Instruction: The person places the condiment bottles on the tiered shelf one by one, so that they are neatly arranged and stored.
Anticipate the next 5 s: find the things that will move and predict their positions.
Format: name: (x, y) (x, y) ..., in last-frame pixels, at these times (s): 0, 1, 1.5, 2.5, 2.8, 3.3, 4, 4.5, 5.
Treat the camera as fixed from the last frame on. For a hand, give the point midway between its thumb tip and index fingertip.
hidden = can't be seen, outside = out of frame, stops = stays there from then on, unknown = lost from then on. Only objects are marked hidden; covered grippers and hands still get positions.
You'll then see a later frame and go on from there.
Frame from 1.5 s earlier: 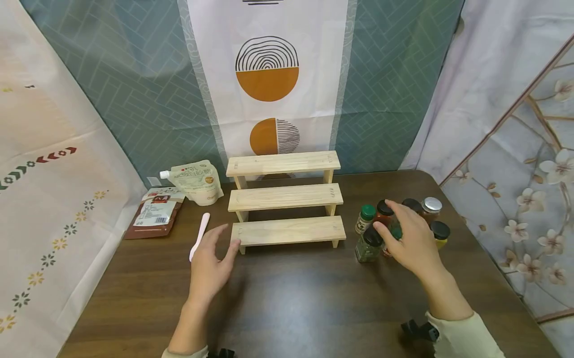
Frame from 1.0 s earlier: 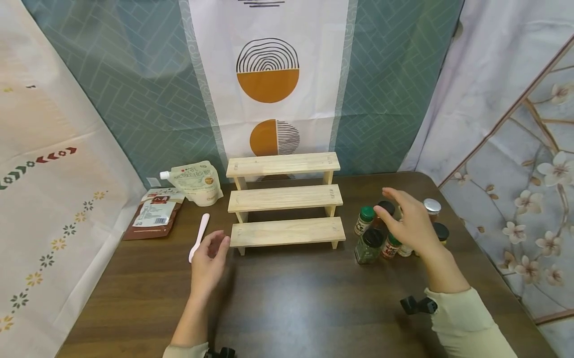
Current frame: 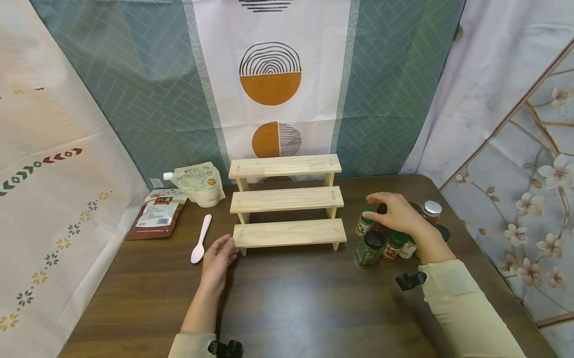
small green-capped bottle with white label: (365, 223) (366, 209) (364, 190) (344, 168) (333, 165) (315, 163) (291, 157) (269, 154) (258, 154)
right hand: (363, 206) (364, 199) (362, 178) (341, 156) (330, 153) (310, 150) (285, 145) (262, 143) (251, 143)

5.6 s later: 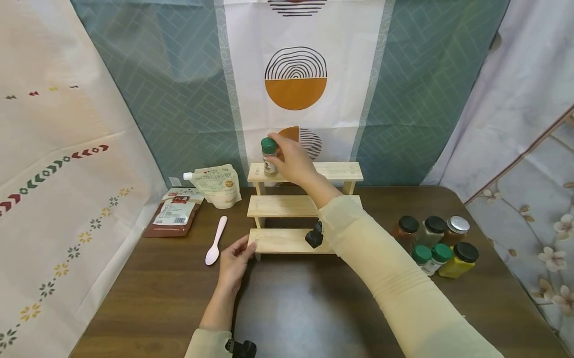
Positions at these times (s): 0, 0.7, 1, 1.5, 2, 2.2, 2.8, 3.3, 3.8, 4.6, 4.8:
right hand: (264, 146) (274, 151) (283, 154) (302, 160) (315, 171) (320, 175) (333, 183) (349, 186) (364, 187) (387, 191) (391, 193)

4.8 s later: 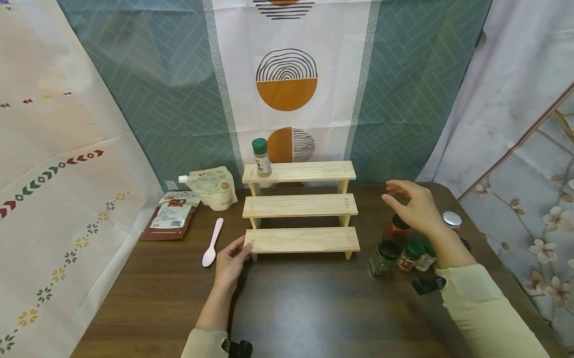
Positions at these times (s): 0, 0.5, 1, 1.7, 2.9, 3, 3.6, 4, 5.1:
black-lidded jar of red spice: (396, 229) (396, 229) (396, 229) (399, 228) (390, 198) (389, 195) (378, 178) (357, 162) (319, 156)
right hand: (383, 191) (391, 197) (395, 211) (395, 221) (392, 186) (391, 182) (379, 163) (357, 146) (315, 141)

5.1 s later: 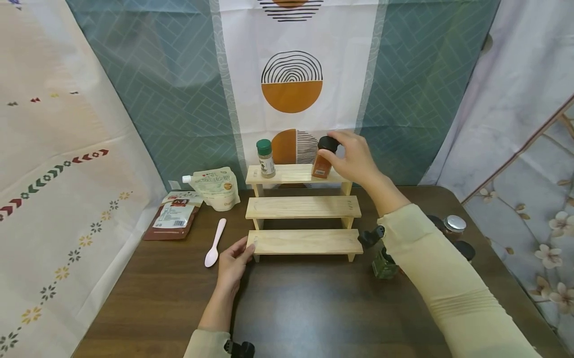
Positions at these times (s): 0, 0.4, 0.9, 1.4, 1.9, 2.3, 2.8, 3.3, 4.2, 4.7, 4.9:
black-lidded jar of red spice: (324, 158) (316, 158) (304, 157) stops
right hand: (320, 143) (310, 143) (297, 142) (300, 139) (333, 151) (370, 167) (406, 183) (423, 200) (426, 226) (424, 225) (423, 220)

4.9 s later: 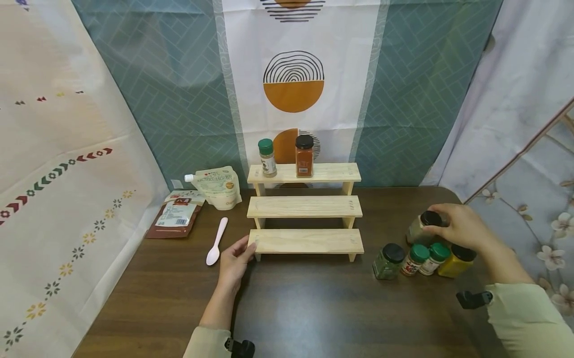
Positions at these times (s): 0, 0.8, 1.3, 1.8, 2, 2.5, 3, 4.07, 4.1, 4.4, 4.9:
black-lidded jar of beige spice: (423, 228) (408, 193) (393, 171) (374, 161) (368, 159) (350, 158) (342, 155) stops
right hand: (424, 220) (410, 181) (394, 158) (374, 148) (367, 146) (348, 145) (338, 140) (385, 166) (386, 167) (402, 176) (424, 188)

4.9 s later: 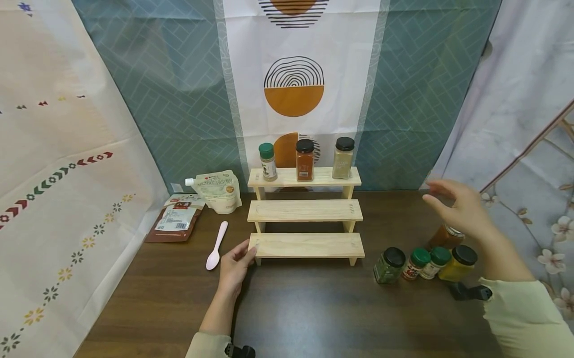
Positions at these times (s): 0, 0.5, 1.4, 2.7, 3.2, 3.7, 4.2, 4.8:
silver-lidded jar of brown spice: (446, 237) (446, 237) (448, 234) (425, 211) (404, 206) (382, 200) (359, 197) (329, 199)
right hand: (425, 191) (443, 210) (446, 229) (423, 202) (402, 197) (381, 191) (356, 187) (323, 190)

